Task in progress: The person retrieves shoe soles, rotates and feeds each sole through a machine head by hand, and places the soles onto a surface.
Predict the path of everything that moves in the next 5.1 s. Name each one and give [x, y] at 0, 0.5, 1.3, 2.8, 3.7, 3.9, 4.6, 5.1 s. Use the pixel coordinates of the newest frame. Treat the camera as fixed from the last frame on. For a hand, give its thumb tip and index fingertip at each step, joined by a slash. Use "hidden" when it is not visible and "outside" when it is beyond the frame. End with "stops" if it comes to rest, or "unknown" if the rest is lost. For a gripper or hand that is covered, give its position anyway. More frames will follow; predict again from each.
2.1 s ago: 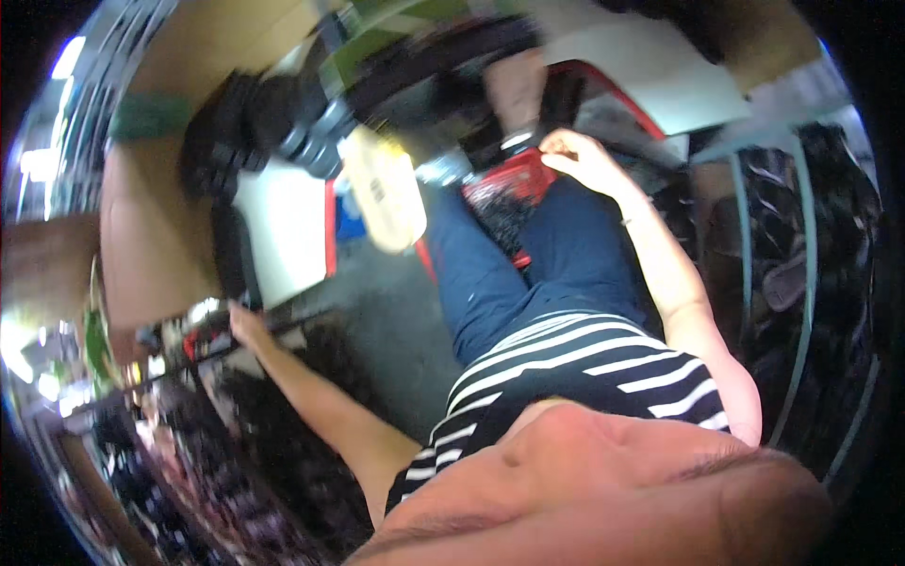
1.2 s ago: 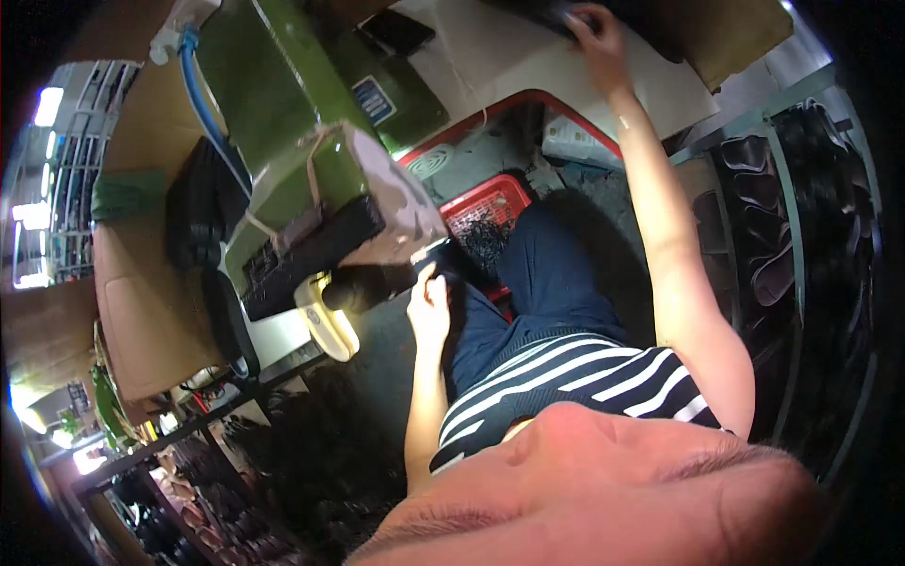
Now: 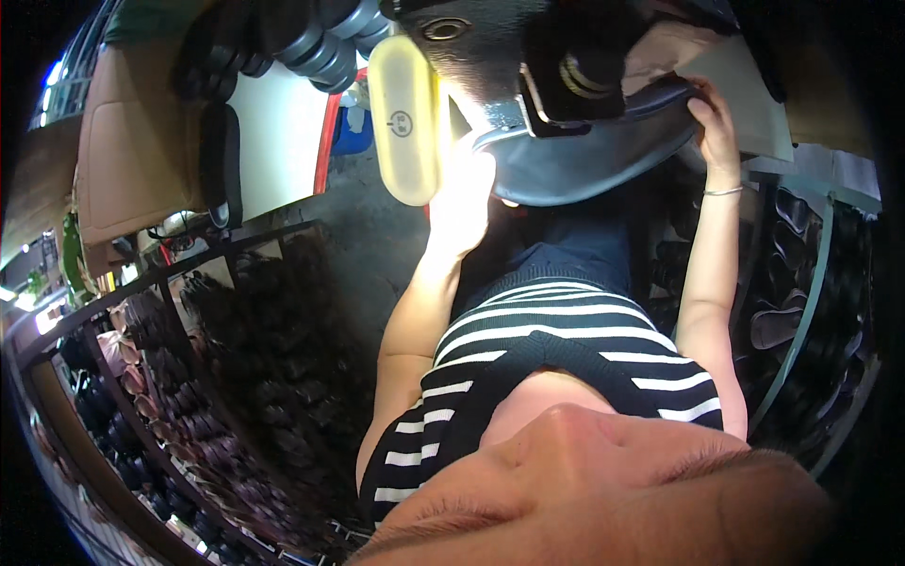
black shoe sole: [594, 153] [481, 170] [554, 187] [385, 179] hidden hidden hidden [270, 150]
left hand: [485, 159]/[476, 140] [361, 179]/[371, 158] [522, 148]/[501, 127] [411, 238]/[406, 222] [466, 212]/[441, 198] [460, 209]/[436, 198] [457, 208]/[432, 199] [483, 191]/[460, 171]
right hand: [692, 103]/[681, 80] [572, 150]/[571, 118] [597, 234]/[593, 219] [547, 122]/[563, 106] outside outside outside unknown

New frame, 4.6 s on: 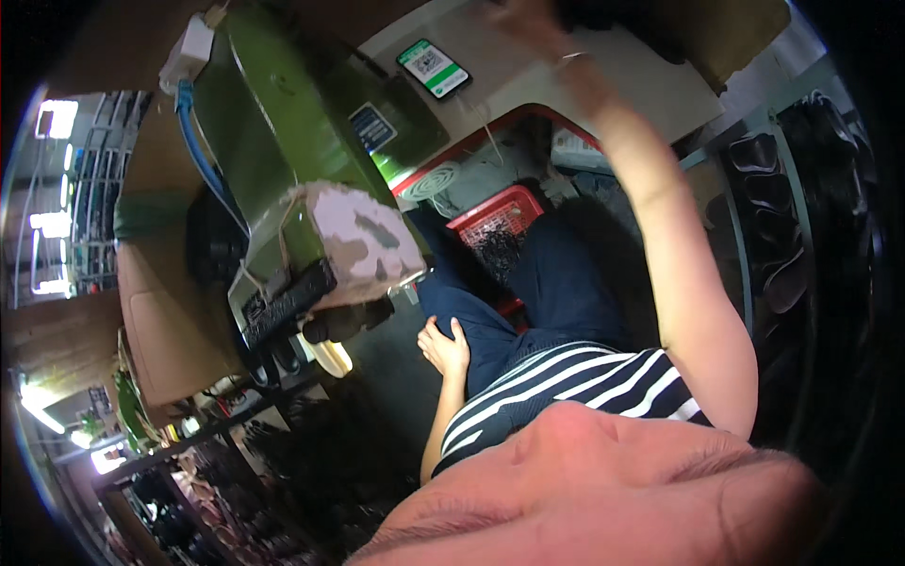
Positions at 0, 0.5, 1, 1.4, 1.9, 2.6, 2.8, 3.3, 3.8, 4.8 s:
black shoe sole: hidden [640, 19] [528, 255] [481, 306] [488, 262] [441, 323] [471, 322] [513, 252] [417, 318] [232, 345]
left hand: [453, 322]/[431, 320] [464, 304]/[439, 294] [494, 255]/[488, 250] [436, 274]/[424, 262] [427, 314]/[434, 298] [450, 348]/[442, 324] [456, 270]/[441, 250] [443, 283]/[427, 263] [366, 329]/[357, 309] [259, 384]/[245, 384]
right hand: [467, 26]/[481, 6] outside [600, 263]/[600, 243] [542, 334]/[539, 323] [576, 178]/[566, 156] [441, 286]/[436, 254] [454, 279]/[452, 242] [605, 179]/[597, 155] [513, 226]/[504, 207] [510, 228]/[511, 221]

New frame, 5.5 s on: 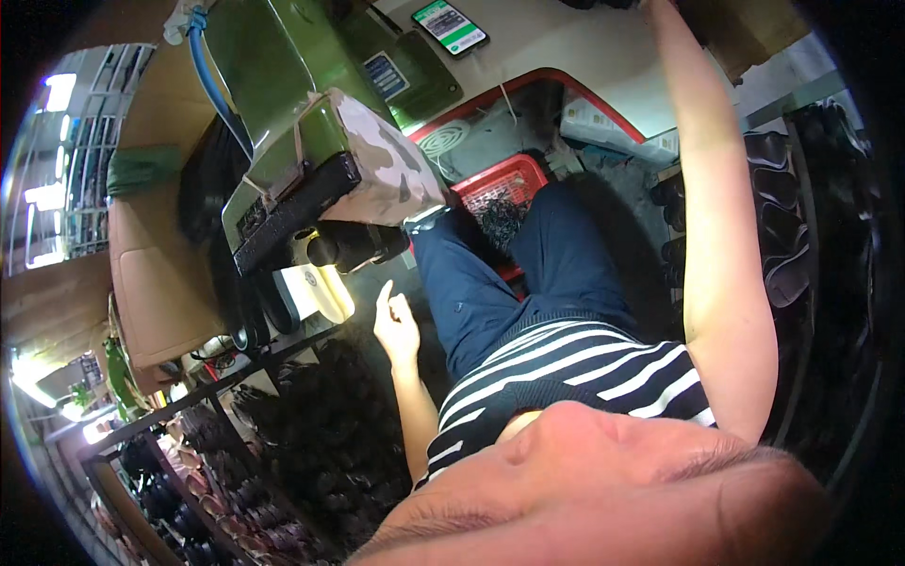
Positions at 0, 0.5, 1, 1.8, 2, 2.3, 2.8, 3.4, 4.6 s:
black shoe sole: hidden [696, 29] [633, 66] [500, 243] [505, 245] [536, 202] [435, 266] [498, 249] [449, 277]
black shoe sole: hidden hidden [649, 82] [626, 99] stops
left hand: [400, 299]/[388, 284] [535, 236]/[533, 215] [517, 251]/[518, 238] [456, 216]/[450, 212] [446, 233]/[433, 224] [446, 252]/[431, 231] [350, 287]/[359, 266] [477, 218]/[466, 201] [421, 329]/[426, 313]
right hand: outside [702, 47]/[716, 38] [638, 119]/[661, 79] [551, 286]/[545, 265] [575, 255]/[574, 236] [607, 121]/[594, 100] [490, 220]/[485, 191] [508, 251]/[498, 225] [483, 215]/[481, 192]

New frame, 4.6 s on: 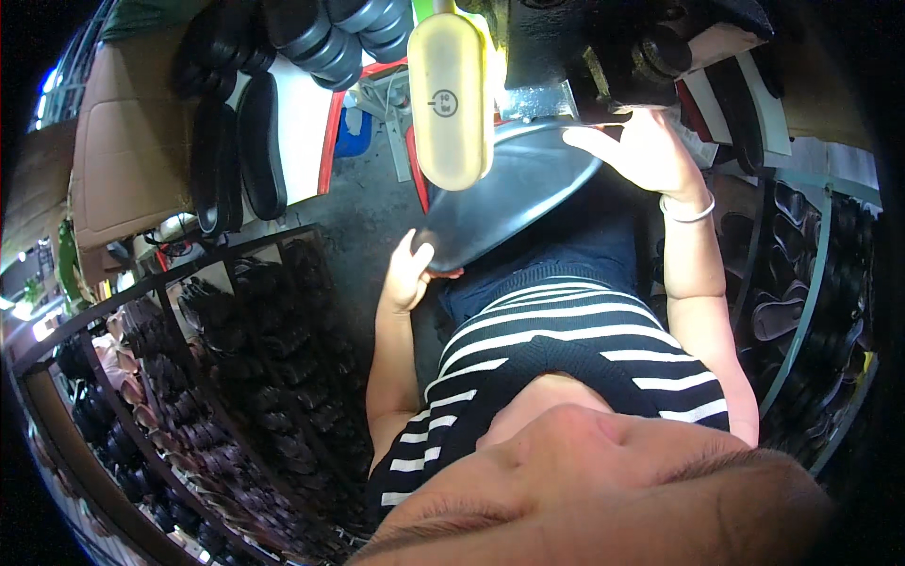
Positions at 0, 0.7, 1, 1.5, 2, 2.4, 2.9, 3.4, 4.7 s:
black shoe sole: [502, 192] [254, 163] [258, 147] stops
black shoe sole: [738, 113] [727, 89] [727, 87] [581, 174] [583, 171] [592, 153] [483, 175] [561, 183] [508, 193]
left hand: [429, 245]/[436, 229] [258, 225]/[256, 214] [255, 215]/[257, 214] [562, 157]/[551, 136] [515, 146]/[502, 131] [480, 165]/[480, 144] [386, 195]/[391, 175] [546, 142]/[530, 117] [449, 251]/[452, 233]
right hand: [580, 138]/[582, 115] [743, 97]/[764, 91] [728, 126]/[752, 113] [579, 236]/[583, 210] [641, 195]/[642, 174] [690, 83]/[678, 60] [555, 151]/[555, 117] [557, 200]/[550, 164] [579, 135]/[583, 112]

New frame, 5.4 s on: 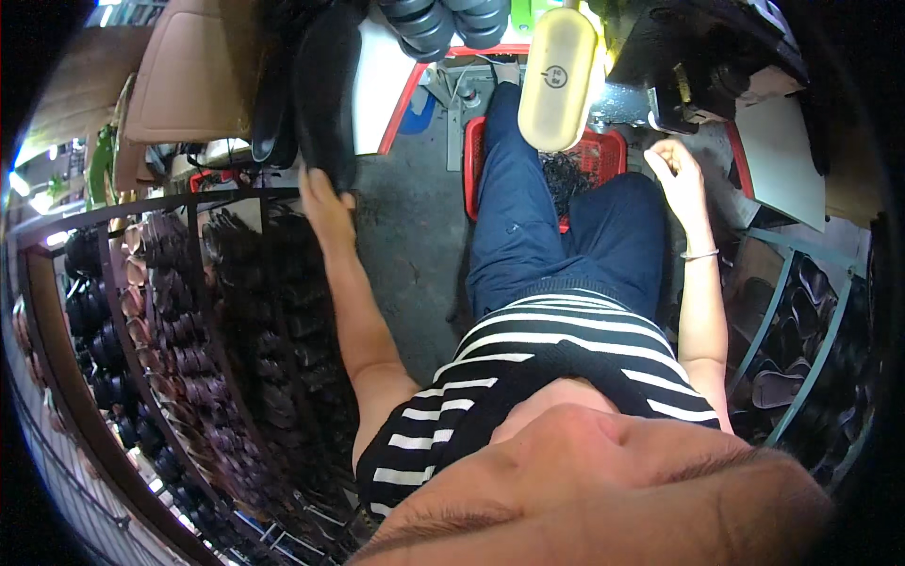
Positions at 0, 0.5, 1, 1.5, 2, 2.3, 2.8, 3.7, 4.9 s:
black shoe sole: [328, 99] [355, 91] stops
black shoe sole: hidden [770, 66] [752, 41] [770, 94] [775, 136] [638, 196] [617, 189] [540, 182] [642, 166]
black shoe sole: hidden hidden hidden [773, 108] [779, 122] [785, 134] stops
left hand: [324, 172]/[316, 161] [317, 178]/[315, 174] [491, 216]/[491, 215] [491, 213]/[490, 213] [601, 173]/[600, 150] [622, 166]/[620, 148] [572, 151]/[556, 128] [466, 218]/[474, 202] [520, 160]/[519, 135]
right hand: [646, 153]/[653, 152] [770, 82]/[793, 87] [733, 41]/[776, 48] [760, 138]/[793, 135] [768, 187]/[790, 173] [638, 259]/[661, 224] [655, 242]/[659, 219] [601, 160]/[605, 126] [731, 125]/[724, 102]

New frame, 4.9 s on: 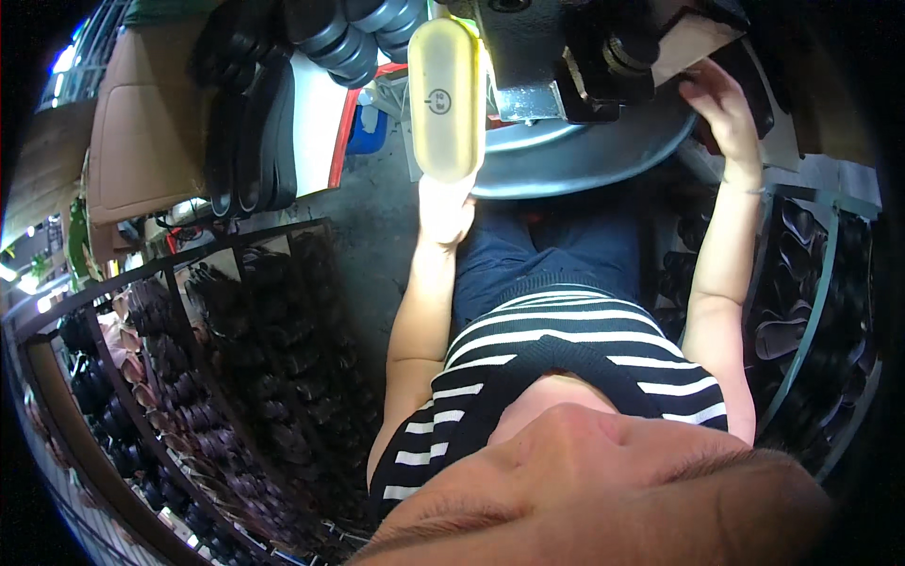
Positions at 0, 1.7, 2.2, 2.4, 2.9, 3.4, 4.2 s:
black shoe sole: [587, 153] [229, 152] stops
black shoe sole: [749, 88] [722, 84] [579, 180] [574, 177] [595, 155] [487, 174] [585, 170]
left hand: [467, 166]/[463, 139] [396, 169]/[389, 152] [568, 145]/[549, 117] [538, 140]/[517, 115] [482, 162]/[486, 142] [395, 197]/[401, 185] [535, 145]/[511, 120]
right hand: [685, 85]/[673, 63] [735, 152]/[756, 136] [598, 243]/[598, 220] [627, 226]/[629, 206] [698, 95]/[687, 72] [562, 151]/[568, 125] [648, 205]/[646, 193]

